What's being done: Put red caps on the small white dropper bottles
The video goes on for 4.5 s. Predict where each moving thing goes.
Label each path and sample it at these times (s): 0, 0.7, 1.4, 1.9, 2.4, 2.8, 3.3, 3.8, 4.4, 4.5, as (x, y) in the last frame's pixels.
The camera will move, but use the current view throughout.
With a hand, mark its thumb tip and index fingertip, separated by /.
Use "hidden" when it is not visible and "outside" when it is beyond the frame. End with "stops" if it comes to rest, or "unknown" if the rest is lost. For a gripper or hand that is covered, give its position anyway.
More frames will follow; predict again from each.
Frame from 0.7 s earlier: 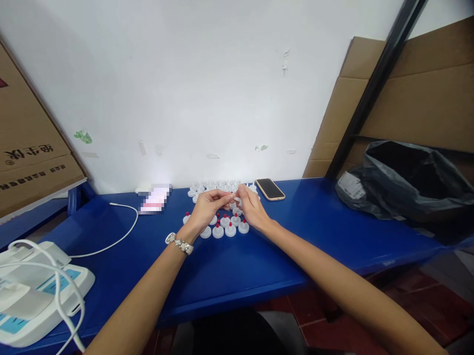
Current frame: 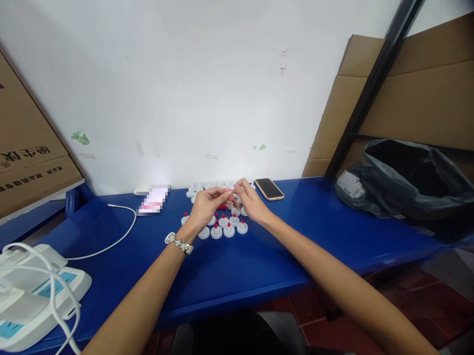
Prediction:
small white dropper bottle top: (236, 195) (241, 191) (237, 195) (241, 203) stops
small red cap: (233, 191) (238, 187) (237, 189) (240, 198) hidden hidden hidden hidden hidden hidden
small white dropper bottle top: hidden hidden hidden hidden (240, 191) (234, 191) (230, 197) (231, 197) (233, 203) (233, 204)
small red cap: hidden hidden hidden hidden hidden hidden (220, 194) (227, 193) (228, 201) (228, 202)
left hand: (233, 193)/(232, 192) (242, 191)/(238, 191) (236, 189)/(235, 190) (234, 195)/(234, 197) (222, 200)/(223, 202) (223, 204)/(223, 205) (223, 194)/(222, 197) (230, 194)/(227, 195) (230, 200)/(227, 201) (230, 201)/(227, 202)
right hand: (234, 185)/(237, 193) (239, 186)/(239, 188) (237, 194)/(238, 192) (240, 199)/(241, 199) (240, 189)/(240, 189) (233, 192)/(232, 191) (233, 191)/(230, 199) stops

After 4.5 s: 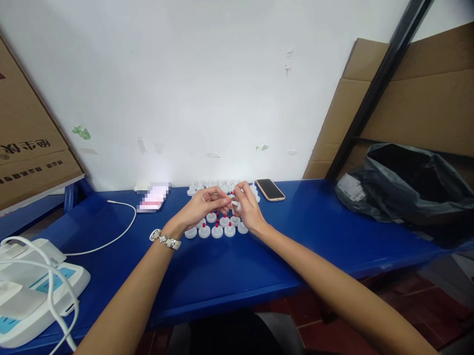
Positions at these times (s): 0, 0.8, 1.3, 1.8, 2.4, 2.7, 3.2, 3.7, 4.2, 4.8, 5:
small white dropper bottle top: (236, 203) (236, 195) (239, 194) stops
small red cap: (230, 201) (235, 191) (239, 191) stops
small white dropper bottle top: hidden hidden hidden (236, 187) (235, 189) (232, 192) (232, 195) (236, 199) (236, 194) (237, 186) (235, 188)
small red cap: hidden hidden hidden hidden hidden hidden (223, 192) (233, 195) (233, 189) (236, 181) (234, 184)
left hand: (231, 200)/(228, 202) (227, 186)/(227, 188) (223, 195)/(221, 200) (222, 198)/(222, 202) (225, 204)/(224, 204) (225, 204)/(225, 204) (226, 193)/(226, 194) (235, 196)/(234, 199) (234, 191)/(233, 193) (223, 188)/(223, 195) (222, 194)/(221, 200)
right hand: (237, 188)/(235, 195) (236, 184)/(237, 190) (241, 191)/(239, 192) (236, 185)/(237, 184) (235, 187)/(232, 186) (230, 191)/(230, 192) (233, 188)/(232, 201) (238, 185)/(238, 194) (234, 184)/(233, 192) (236, 186)/(235, 184) (236, 187)/(234, 187)

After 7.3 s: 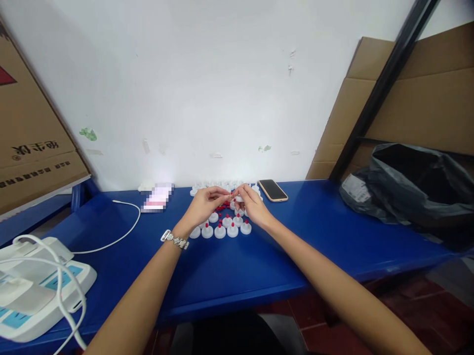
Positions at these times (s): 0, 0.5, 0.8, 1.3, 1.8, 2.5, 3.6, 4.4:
small white dropper bottle top: (237, 198) (239, 201) (239, 202) (240, 199) (226, 190) (228, 195) hidden hidden
small red cap: (230, 195) (233, 198) (234, 199) (237, 197) (225, 185) (227, 189) hidden hidden
left hand: (231, 198)/(230, 195) (235, 198)/(232, 195) (236, 196)/(233, 200) (238, 198)/(235, 200) (215, 181)/(217, 187) (218, 193)/(217, 199) (225, 204)/(224, 206) (221, 205)/(221, 206)
right hand: (238, 187)/(235, 196) (241, 185)/(238, 194) (240, 184)/(239, 192) (240, 183)/(241, 191) (225, 187)/(228, 188) (229, 192)/(228, 194) (233, 194)/(231, 192) (230, 196)/(229, 196)

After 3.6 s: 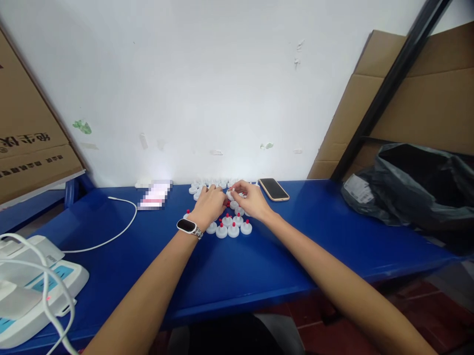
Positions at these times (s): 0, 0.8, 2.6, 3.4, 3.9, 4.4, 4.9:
small white dropper bottle top: hidden hidden hidden hidden (219, 186) (234, 183) (233, 191)
left hand: (225, 203)/(224, 205) (221, 204)/(220, 205) (227, 183)/(229, 179) (214, 191)/(212, 195) (210, 192)/(211, 196) (221, 205)/(223, 205) (221, 205)/(222, 205)
right hand: (233, 193)/(231, 191) (230, 195)/(229, 195) (229, 183)/(227, 190) (225, 187)/(224, 187) (217, 187)/(219, 186) (233, 182)/(231, 183) (233, 191)/(231, 194)

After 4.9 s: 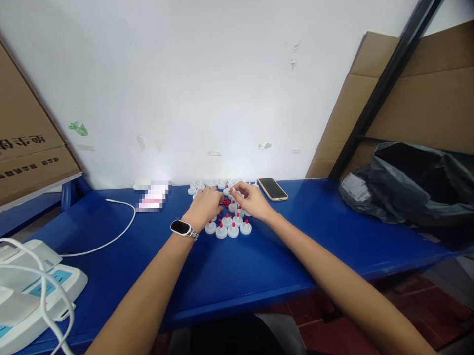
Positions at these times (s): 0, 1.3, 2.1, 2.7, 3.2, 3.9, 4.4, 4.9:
small white dropper bottle top: (233, 191) (236, 195) (240, 197) (228, 189) (221, 188) hidden hidden hidden
small red cap: hidden (232, 192) (236, 194) (226, 184) (221, 184) hidden hidden hidden
small white dropper bottle top: hidden hidden hidden hidden hidden (220, 184) (229, 174) (230, 189)
left hand: (220, 205)/(221, 205) (233, 194)/(231, 192) (237, 195)/(236, 194) (226, 186)/(224, 185) (211, 180)/(210, 188) (214, 194)/(212, 202) (218, 202)/(219, 204) (219, 213)/(220, 215)
right hand: (232, 192)/(231, 194) (237, 184)/(237, 194) (244, 181)/(241, 192) (229, 182)/(231, 189) (220, 187)/(221, 188) (218, 182)/(221, 183) (226, 174)/(224, 174) (230, 190)/(230, 191)

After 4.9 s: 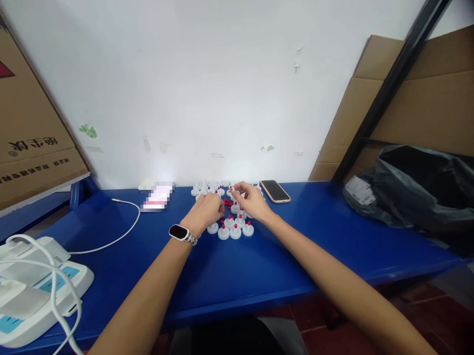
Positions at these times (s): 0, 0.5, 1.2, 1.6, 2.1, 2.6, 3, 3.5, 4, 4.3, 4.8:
small white dropper bottle top: (233, 190) (234, 193) (237, 197) (239, 196) (235, 195) (258, 204) (256, 206) hidden hidden hidden hidden
small red cap: hidden (227, 193) (233, 192) (236, 192) (235, 190) (258, 198) hidden hidden hidden hidden hidden
small white dropper bottle top: hidden hidden hidden hidden hidden hidden (257, 192) (240, 186) (237, 192) stops
left hand: (222, 214)/(223, 216) (231, 195)/(228, 197) (236, 194)/(231, 195) (239, 195)/(232, 198) (236, 189)/(234, 187) (239, 198)/(236, 205) (239, 198)/(238, 205) (228, 206)/(229, 206) (227, 208)/(227, 210) (223, 211)/(225, 213) (224, 207)/(225, 209)
right hand: (232, 192)/(232, 192) (238, 185)/(233, 195) (240, 181)/(236, 193) (241, 180)/(239, 191) (235, 196)/(235, 196) (259, 205)/(260, 204) (254, 195)/(256, 196) (240, 186)/(237, 186) (237, 193)/(236, 192) (235, 196)/(235, 196) (235, 195)/(235, 198)

